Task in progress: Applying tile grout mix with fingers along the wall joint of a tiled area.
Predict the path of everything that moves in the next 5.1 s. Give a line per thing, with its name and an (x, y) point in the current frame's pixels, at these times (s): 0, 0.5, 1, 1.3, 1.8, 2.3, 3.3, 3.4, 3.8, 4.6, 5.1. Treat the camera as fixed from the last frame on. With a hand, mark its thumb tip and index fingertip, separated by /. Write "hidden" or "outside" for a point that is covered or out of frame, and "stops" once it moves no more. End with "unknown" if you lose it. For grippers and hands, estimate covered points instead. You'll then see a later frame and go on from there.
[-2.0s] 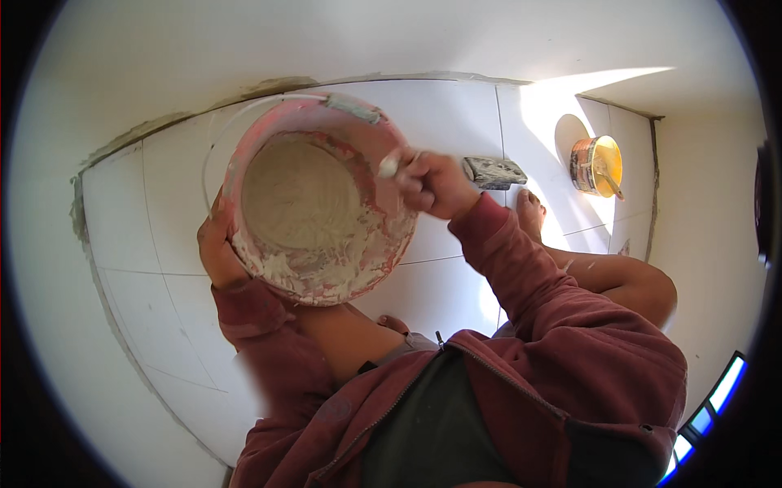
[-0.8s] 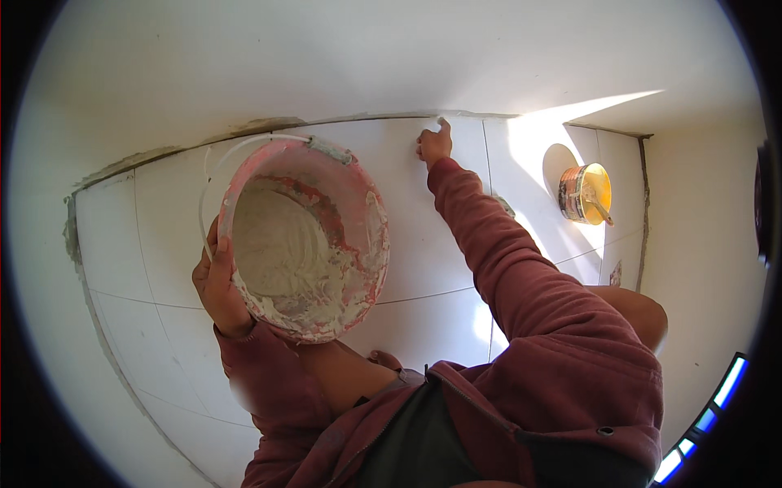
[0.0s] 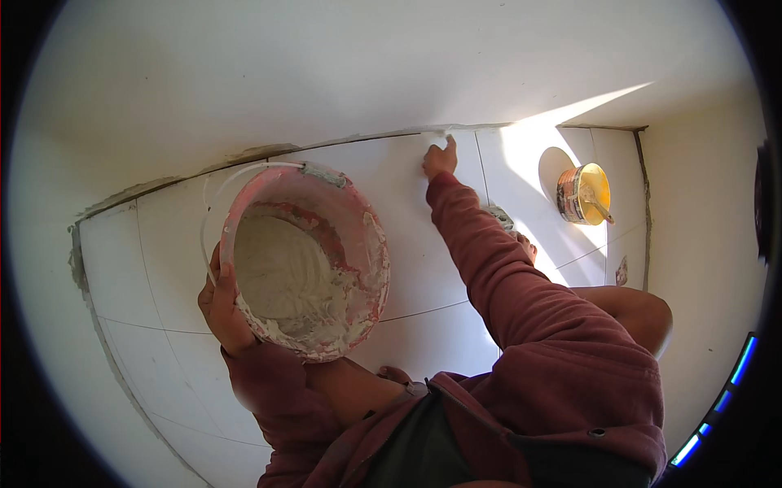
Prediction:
pink plastic bucket of grout: (304, 262) (306, 259) (313, 261) (313, 270) (305, 271) (306, 264) (322, 250) (318, 252) (329, 254) (329, 257) (319, 267)
left hand: (222, 266)/(222, 243) (227, 262)/(226, 239) (228, 266)/(231, 245) (235, 274)/(232, 250) (236, 268)/(235, 248) (230, 266)/(241, 250) (228, 256)/(246, 241) (222, 259)/(240, 248) (238, 265)/(253, 249) (235, 268)/(247, 244) (233, 280)/(238, 253)
right hand: (431, 149)/(445, 136) (401, 160)/(423, 134) (420, 153)/(435, 138) (402, 152)/(422, 142) (389, 167)/(397, 148) (311, 315)/(283, 307) (410, 156)/(425, 137) (408, 152)/(421, 139) (413, 150)/(425, 139) (413, 140)/(424, 139) (452, 142)/(456, 142)

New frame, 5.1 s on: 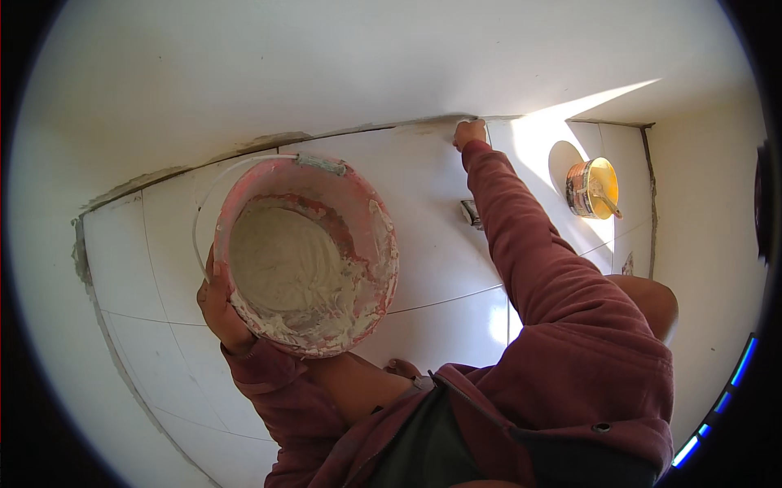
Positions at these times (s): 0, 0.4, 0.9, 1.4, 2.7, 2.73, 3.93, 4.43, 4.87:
pink plastic bucket of grout: (307, 255) (301, 254) (305, 256) (327, 251) (301, 255) (301, 256) (311, 252) (320, 247) (319, 245)
left hand: (215, 266)/(224, 239) (215, 262)/(228, 242) (217, 263)/(230, 245) (231, 258)/(244, 237) (212, 261)/(231, 253) (212, 262)/(230, 251) (218, 254)/(233, 230) (231, 256)/(238, 231) (226, 254)/(238, 229)
right hand: (464, 125)/(469, 125) (393, 139)/(403, 126) (390, 149)/(407, 135) (426, 138)/(449, 128) (392, 157)/(403, 130) (396, 159)/(410, 132) (390, 142)/(401, 122) (380, 144)/(404, 131) (386, 147)/(405, 129)

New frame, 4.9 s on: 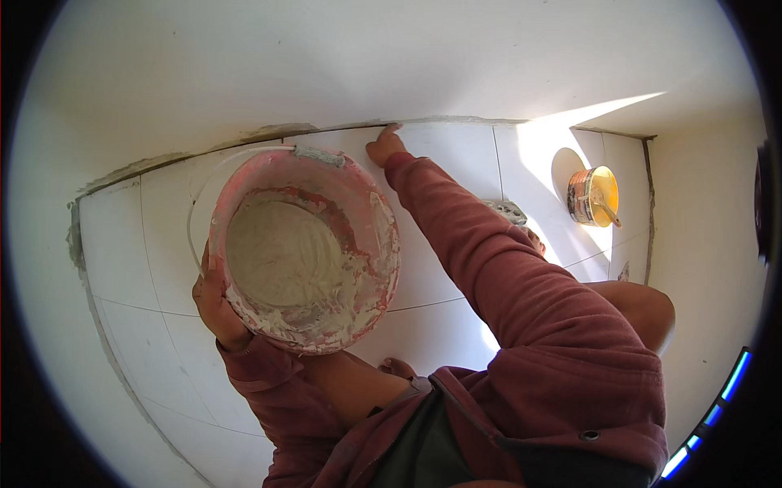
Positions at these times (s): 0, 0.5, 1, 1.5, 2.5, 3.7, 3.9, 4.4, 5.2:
pink plastic bucket of grout: (304, 250) (301, 256) (296, 257) (294, 258) (264, 321) (208, 282) (211, 262) (207, 284) (215, 272)
left hand: (209, 263)/(222, 236) (209, 268)/(221, 241) (207, 266)/(215, 240) (204, 271)/(212, 250) (203, 308)/(208, 288) (154, 289)/(159, 276) (157, 268)/(163, 270) (137, 303)/(146, 314) (133, 290)/(143, 305)
right hand: (378, 144)/(398, 125) (407, 139)/(431, 126) (424, 159)/(445, 134) (433, 150)/(455, 135) (276, 365)/(256, 351) (317, 177)/(322, 180) (340, 164)/(344, 156) (350, 164)/(382, 135) (368, 136)/(398, 118)

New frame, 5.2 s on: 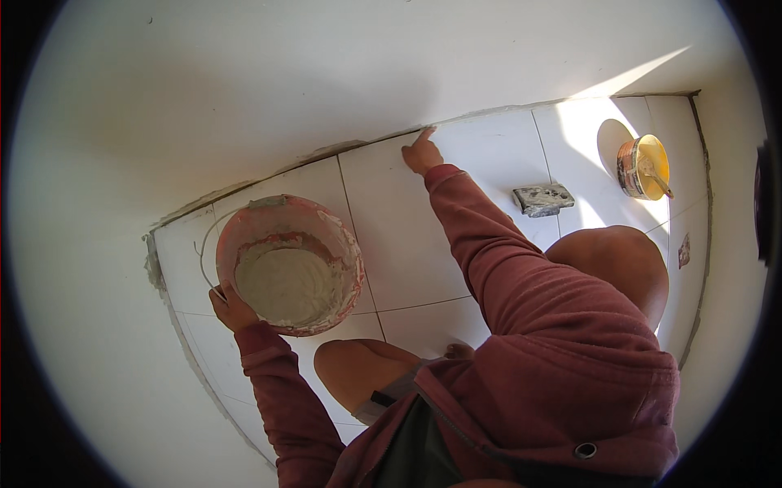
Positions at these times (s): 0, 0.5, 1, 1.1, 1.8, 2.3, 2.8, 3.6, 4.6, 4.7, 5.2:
pink plastic bucket of grout: (290, 265) (284, 265) (282, 268) (280, 268) (274, 247) (276, 252) (279, 246) (279, 247) (280, 250) (284, 250) (277, 242)
left hand: (222, 282)/(229, 293) (219, 279)/(227, 289) (223, 281)/(230, 288) (223, 282)/(230, 288) (225, 264)/(233, 265) (222, 266)/(229, 269) (218, 264)/(226, 269) (217, 264)/(225, 271) (218, 266)/(226, 273) (220, 267)/(228, 274) (215, 261)/(223, 267)
right hand: (410, 148)/(435, 129) (380, 159)/(404, 143) (378, 157)/(407, 137) (382, 159)/(408, 137) (284, 291)/(274, 293) (294, 242)/(288, 245) (369, 143)/(396, 130) (372, 147)/(389, 131) (375, 150)/(391, 136) (392, 146)/(411, 133) (367, 142)/(390, 125)

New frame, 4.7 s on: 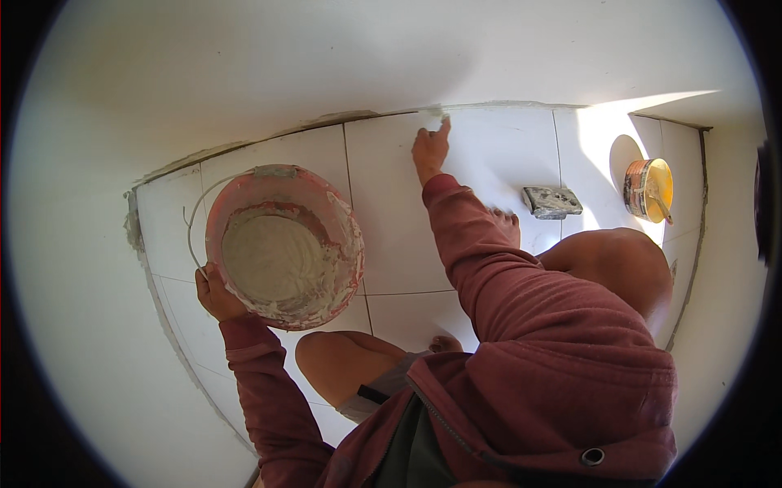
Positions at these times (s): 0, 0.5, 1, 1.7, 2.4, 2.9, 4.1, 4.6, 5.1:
left hand: (206, 266)/(216, 274) (199, 257)/(209, 264) (199, 260)/(209, 270) (215, 276)/(226, 282) (215, 283)/(225, 290) (211, 275)/(221, 279) (208, 274)/(217, 280) unknown
right hand: (418, 133)/(439, 121) (390, 124)/(418, 108) (395, 148)/(415, 118) (377, 228)/(361, 222) (410, 140)/(429, 128) (416, 133)/(446, 119) (412, 148)/(439, 130) (370, 135)/(403, 115) (404, 140)/(433, 117)

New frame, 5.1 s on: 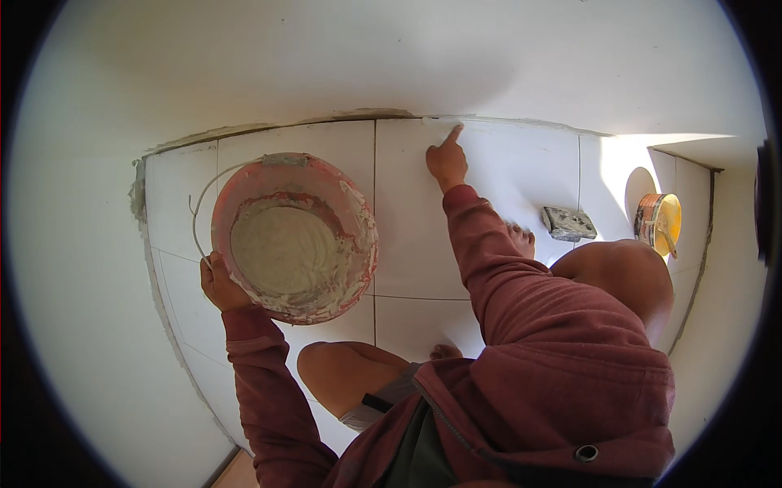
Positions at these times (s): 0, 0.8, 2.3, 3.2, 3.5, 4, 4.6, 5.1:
pink plastic bucket of grout: (295, 239) (301, 248) (296, 243) (287, 241) (280, 246) (282, 216) (291, 235) (294, 226)
left hand: (212, 253)/(222, 259) (218, 261)/(228, 267) (213, 254)/(224, 261) (219, 249)/(230, 254) (217, 250)/(227, 253) (216, 226)/(227, 224) (212, 247)/(223, 256) (213, 241)/(223, 247)
right hand: (433, 148)/(463, 128) (448, 164)/(469, 137) (421, 157)/(436, 131) (324, 267)/(318, 263) (322, 277)/(323, 272) (322, 255)/(325, 254) (402, 131)/(401, 123) (407, 126)/(435, 119)

